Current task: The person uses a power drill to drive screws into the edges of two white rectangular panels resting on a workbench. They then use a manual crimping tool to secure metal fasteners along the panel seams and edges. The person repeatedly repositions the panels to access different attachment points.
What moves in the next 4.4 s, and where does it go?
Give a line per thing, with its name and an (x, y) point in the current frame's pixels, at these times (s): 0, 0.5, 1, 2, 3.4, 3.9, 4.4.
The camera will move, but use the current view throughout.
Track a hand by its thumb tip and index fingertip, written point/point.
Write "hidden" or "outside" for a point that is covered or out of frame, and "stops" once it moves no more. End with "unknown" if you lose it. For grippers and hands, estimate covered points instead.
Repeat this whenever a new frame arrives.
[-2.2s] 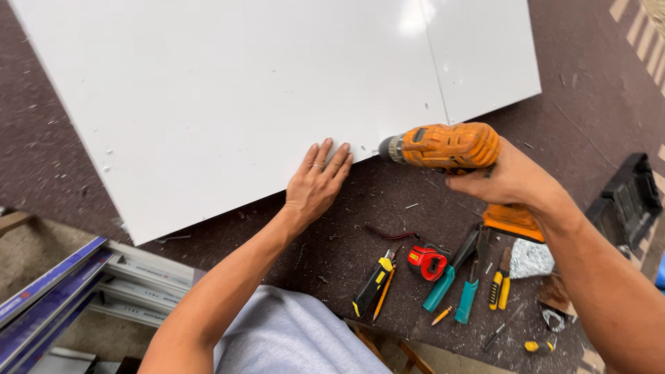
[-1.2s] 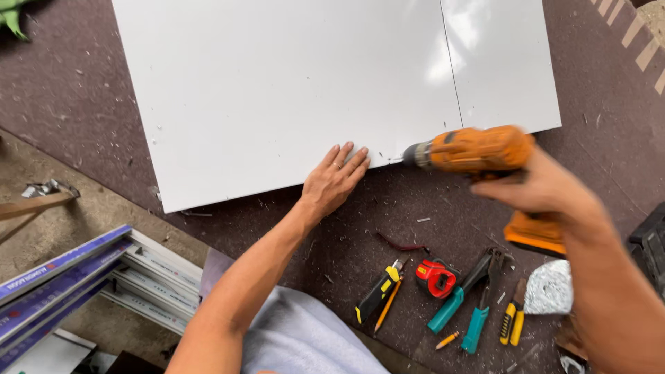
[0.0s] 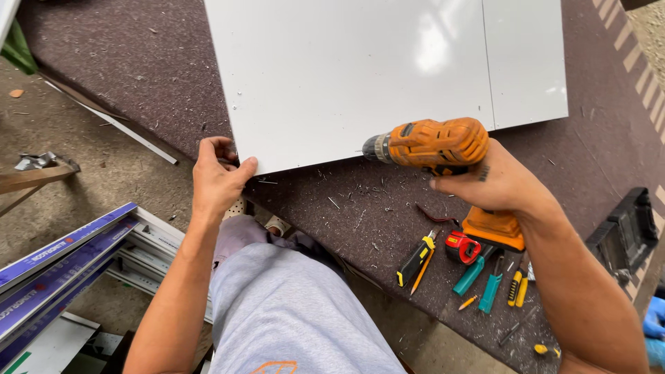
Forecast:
orange cordless drill: (442, 151) (434, 148) (428, 155) (426, 157) (332, 171) (311, 177) (311, 180)
left hand: (254, 160)/(229, 143) (248, 159)/(229, 146) (247, 158)/(230, 147) (248, 157)/(233, 147) (254, 156)/(244, 150) (250, 156)/(241, 150) (250, 160)/(239, 155)
right hand: (434, 186)/(430, 155) (424, 181)/(419, 148) (421, 184)/(419, 147) (418, 186)/(413, 157) (331, 207)/(323, 184) (311, 203)/(315, 171) (310, 204)/(311, 173)

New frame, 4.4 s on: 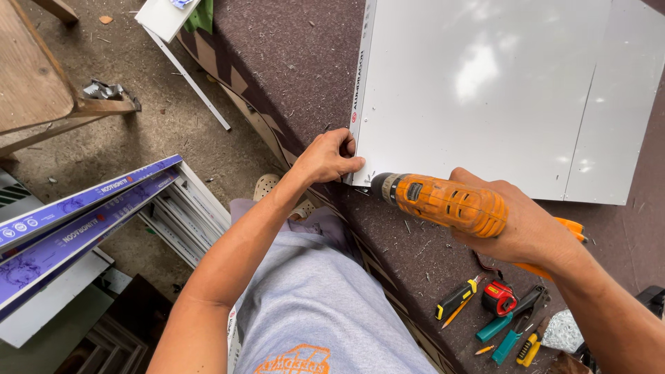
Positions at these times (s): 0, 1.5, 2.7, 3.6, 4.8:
orange cordless drill: (457, 208) (610, 286) (572, 251) stops
teal-handled rivet gun: (516, 319) (516, 319) (516, 319) (516, 319) (554, 326)
left hand: (362, 161)/(350, 153) (461, 219)/(465, 174) (410, 201)/(401, 197) (485, 275)/(482, 270) (493, 236)/(494, 222)
right hand: (446, 228)/(456, 200) (586, 297)/(634, 284) (556, 357)/(561, 355) (592, 343)/(591, 341) (551, 319)/(577, 323)

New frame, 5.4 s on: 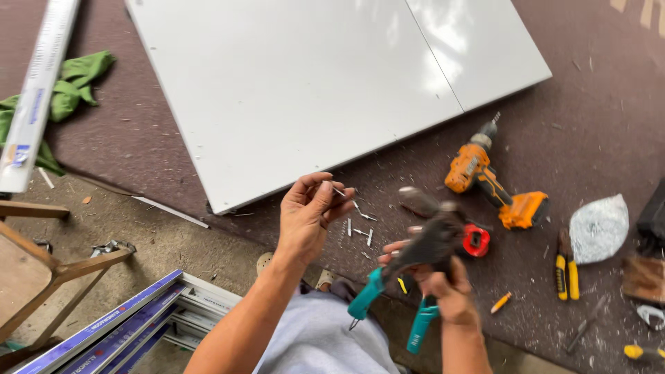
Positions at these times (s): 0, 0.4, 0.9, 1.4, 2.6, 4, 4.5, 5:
teal-handled rivet gun: (421, 260) (334, 248) (322, 241) (295, 252) (303, 240) (296, 241) (303, 236) (375, 279)
silver rivet: (339, 192) (296, 185) (283, 187) hidden hidden hidden hidden hidden
left hand: (325, 185)/(329, 178) (269, 182)/(276, 175) (291, 229)/(261, 178) (254, 220)/(261, 200) (250, 214)/(274, 214) (248, 213)/(271, 207) (246, 215)/(275, 213) (333, 278)/(349, 261)
right hand: (440, 280)/(415, 236) (336, 268)/(323, 231) (336, 254)/(354, 241) (306, 319)/(308, 265) (320, 300)/(327, 283) (324, 297)/(316, 251) (323, 289)/(331, 277) (405, 323)/(401, 300)

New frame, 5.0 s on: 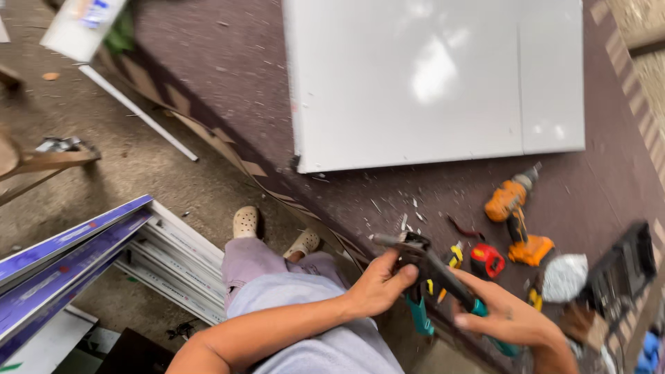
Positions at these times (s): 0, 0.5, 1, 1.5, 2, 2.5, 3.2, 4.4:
teal-handled rivet gun: (434, 278) (461, 292) (460, 283) (450, 278) (463, 268) (444, 237) (429, 214) (434, 210)
silver rivet: hidden hidden (451, 211) (460, 226) (453, 207) (416, 171) hidden hidden
left hand: (416, 270)/(421, 256) (405, 203)/(412, 199) (449, 214)/(457, 209) (450, 221)/(461, 220) (471, 261)/(452, 199) (441, 203)/(413, 172) (415, 173)/(431, 183) (414, 171)/(431, 179)
right hand: (457, 324)/(450, 302) (463, 312)/(456, 319) (468, 308)/(457, 315) (458, 302)/(448, 306) (463, 288)/(446, 285) (459, 281)/(423, 244) (431, 242)/(422, 223) (441, 251)/(436, 239)

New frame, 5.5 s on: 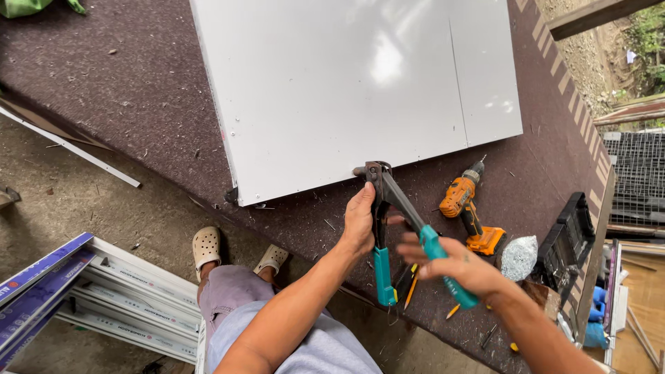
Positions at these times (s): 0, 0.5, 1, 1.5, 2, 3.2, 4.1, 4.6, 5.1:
teal-handled rivet gun: (397, 220) (382, 226) (397, 228) (394, 237) (447, 267) (462, 269) (468, 231) (460, 214) (456, 221)
silver rivet: hidden hidden hidden hidden hidden (480, 217) (452, 177) (426, 170) hidden
left hand: (368, 185)/(387, 190) (367, 185)/(385, 194) (359, 200)/(377, 202) (364, 210)/(375, 205) (436, 282)/(428, 254) (460, 218)/(480, 212) (438, 181)/(433, 165) (397, 200)/(412, 181) (443, 226)/(453, 231)
right hand: (423, 271)/(406, 237) (371, 275)/(372, 268) (446, 266)/(427, 230) (403, 282)/(389, 252) (454, 297)/(436, 263) (472, 285)/(459, 279) (488, 234)/(457, 232) (459, 190)/(453, 192) (455, 188)/(449, 208)

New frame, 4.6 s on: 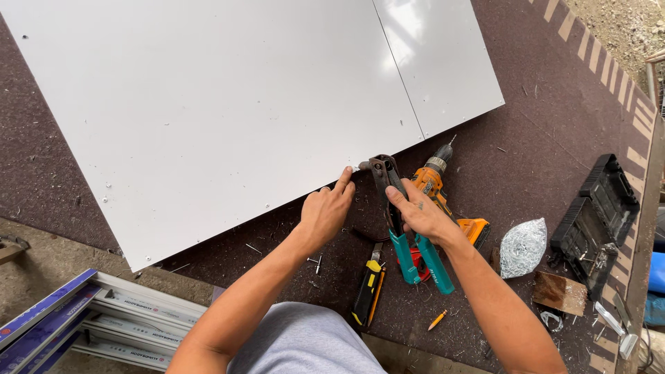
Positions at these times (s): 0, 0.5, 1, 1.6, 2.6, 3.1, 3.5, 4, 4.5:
teal-handled rivet gun: (401, 213) (396, 222) (388, 223) (390, 221) (391, 228) (388, 228) (399, 227) (393, 236) (435, 338)
left hand: (332, 206)/(348, 181) (381, 229)/(404, 231) (410, 304)/(386, 271) (387, 262)/(383, 264) (368, 185)/(397, 199) (370, 183)/(398, 205) (372, 185)/(399, 200) (381, 193)/(403, 210) (416, 354)/(405, 332)
right hand: (389, 187)/(397, 186) (380, 187)/(385, 208) (375, 188)/(383, 203) (382, 240)/(397, 204) (417, 276)/(418, 243) (369, 280)/(372, 273) (397, 276)/(395, 257) (378, 294)/(374, 279) (435, 363)/(426, 332)

